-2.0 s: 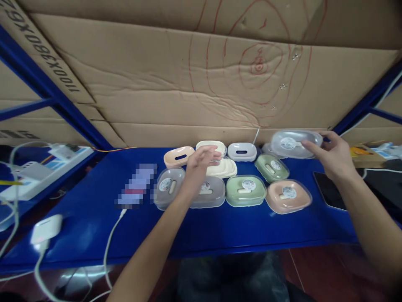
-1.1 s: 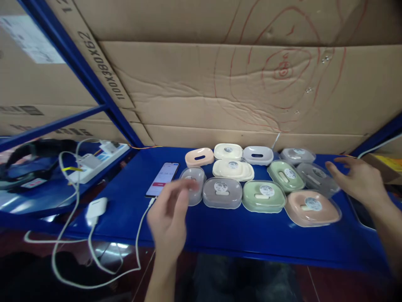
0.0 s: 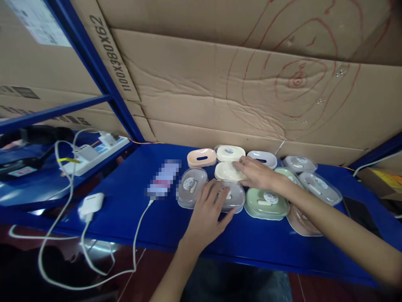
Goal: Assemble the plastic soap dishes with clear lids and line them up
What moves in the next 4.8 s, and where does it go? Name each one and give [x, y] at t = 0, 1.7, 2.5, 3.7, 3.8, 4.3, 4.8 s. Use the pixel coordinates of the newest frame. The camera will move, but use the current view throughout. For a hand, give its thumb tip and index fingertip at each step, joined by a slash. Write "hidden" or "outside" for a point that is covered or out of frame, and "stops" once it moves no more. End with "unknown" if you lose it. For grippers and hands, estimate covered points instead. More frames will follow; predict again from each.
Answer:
peach slotted soap dish tray: [202, 158] [207, 155] [207, 153] [252, 151] [261, 161] [259, 175] [260, 177]
cream soap dish base: hidden [249, 179] [245, 178] [272, 168] [273, 172] [280, 179] [281, 183]
left hand: [231, 206]/[232, 190] [209, 166]/[205, 157] [211, 161]/[211, 147] [251, 150]/[251, 158] [260, 160]/[259, 165] [253, 190]/[263, 168] [248, 190]/[262, 172]
right hand: [241, 182]/[234, 168] [241, 184]/[234, 167] [232, 182]/[230, 167] [282, 169]/[275, 163] [276, 171]/[273, 165] [270, 187]/[266, 160] [271, 195]/[265, 160]

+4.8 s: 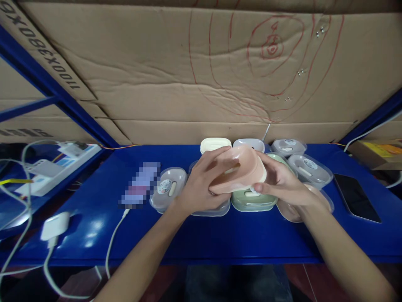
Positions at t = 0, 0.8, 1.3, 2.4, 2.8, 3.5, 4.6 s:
peach slotted soap dish tray: [237, 169] [236, 170] [237, 171] [234, 169] [237, 172] [235, 170] [271, 146]
cream soap dish base: [258, 174] [237, 170] [243, 156] [249, 149] [243, 153] [236, 168] [270, 147]
left hand: [228, 185]/[239, 164] [231, 163]/[224, 166] [234, 173]/[227, 161] [226, 169]/[223, 141] [229, 174]/[220, 136] [227, 164]/[219, 153] [205, 146]/[206, 152]
right hand: [250, 189]/[242, 149] [248, 176]/[246, 152] [248, 173]/[255, 147] [278, 150]/[270, 154] [270, 161]/[266, 165] [250, 167]/[251, 163] [274, 147]/[279, 143]

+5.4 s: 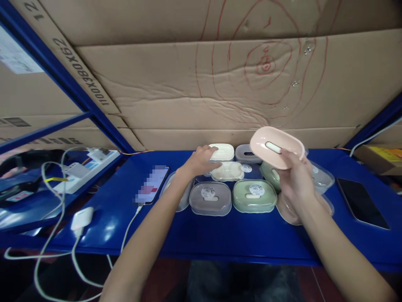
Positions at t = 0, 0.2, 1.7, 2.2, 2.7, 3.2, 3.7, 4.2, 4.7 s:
peach slotted soap dish tray: [277, 147] [285, 144] [287, 146] [281, 148] [279, 150] [254, 161] [251, 170] stops
cream soap dish base: [274, 148] [282, 145] [284, 146] [278, 148] [276, 150] [254, 162] [251, 172] [250, 171] [250, 167]
clear lid with round sticker: [207, 174] [207, 174] hidden [216, 171] [220, 168] [231, 145] [248, 168] stops
right hand: [280, 147]/[286, 144] [286, 146]/[294, 143] [287, 149]/[295, 142] [281, 150]/[289, 144] [279, 152]/[287, 148] [267, 152]/[262, 150] [269, 148]/[253, 154] [265, 151]/[253, 155] [258, 159]/[253, 153]

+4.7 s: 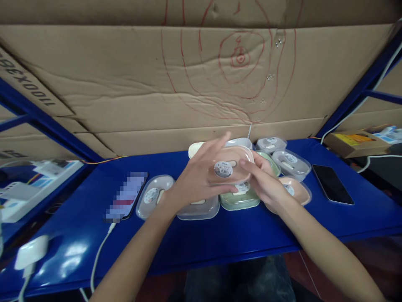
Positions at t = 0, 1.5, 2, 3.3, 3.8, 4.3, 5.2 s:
peach slotted soap dish tray: [231, 166] [307, 143] [295, 146] stops
cream soap dish base: [231, 166] [308, 145] [295, 148] hidden hidden hidden hidden
clear lid with round sticker: [228, 167] [306, 141] [295, 143] stops
left hand: [240, 188]/[238, 141] [215, 164]/[213, 157] [211, 166]/[213, 163] [200, 171]/[200, 161] [202, 164]/[208, 147] unknown
right hand: [238, 156]/[235, 150] [310, 134]/[318, 137] [299, 145]/[310, 149] [233, 178]/[231, 162] [239, 157]/[232, 144] [240, 151]/[238, 128] [239, 157]/[238, 127]

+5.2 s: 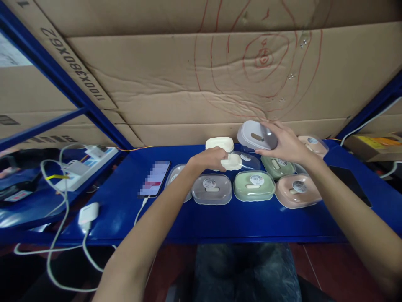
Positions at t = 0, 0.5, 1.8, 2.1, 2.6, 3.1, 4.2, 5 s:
grey slotted soap dish tray: [257, 136] [258, 137] [251, 167] [250, 168] [249, 167] [247, 152] [250, 153] [250, 154]
cream soap dish base: [230, 161] [222, 145] [251, 155] [250, 157] [252, 154] [275, 135] [250, 167] [248, 156]
left hand: [223, 171]/[226, 162] [222, 152]/[221, 145] [250, 176]/[254, 149] [243, 174]/[255, 152] [256, 175]/[240, 136] [252, 173]/[236, 128] [255, 176]/[249, 138] [242, 153]/[239, 150]
right hand: [255, 151]/[256, 123] [254, 152]/[257, 126] [254, 160]/[257, 141] [254, 158]/[253, 139] [265, 165]/[263, 134] [281, 150]/[279, 125] [263, 154]/[254, 143] [254, 154]/[256, 147]

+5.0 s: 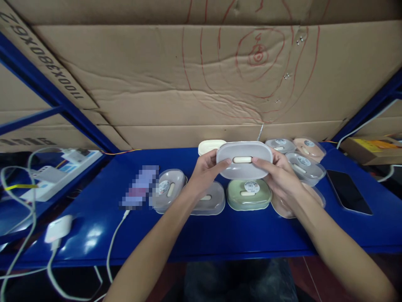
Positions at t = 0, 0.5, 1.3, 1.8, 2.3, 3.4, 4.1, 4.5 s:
grey slotted soap dish tray: [244, 160] [211, 145] [211, 147] [212, 148] [223, 160] [226, 162] [222, 161] [222, 162]
cream soap dish base: [243, 160] [211, 147] [212, 148] [213, 149] [223, 161] [226, 165] [221, 161] [221, 163]
clear lid with round sticker: hidden [240, 164] [239, 163] [249, 152] [222, 158] [225, 160] [221, 158] [221, 159]
left hand: [235, 159]/[233, 155] [204, 141]/[203, 137] [199, 139]/[207, 138] [190, 138]/[206, 137] [202, 141]/[215, 146] [211, 148]/[217, 149] [203, 146]/[211, 146] [204, 148]/[211, 148]
right hand: [248, 161]/[250, 152] outside [234, 168]/[235, 156] [244, 164]/[241, 146] [223, 180]/[211, 152] [225, 178]/[217, 154] [223, 179]/[212, 156] [223, 182]/[212, 160]

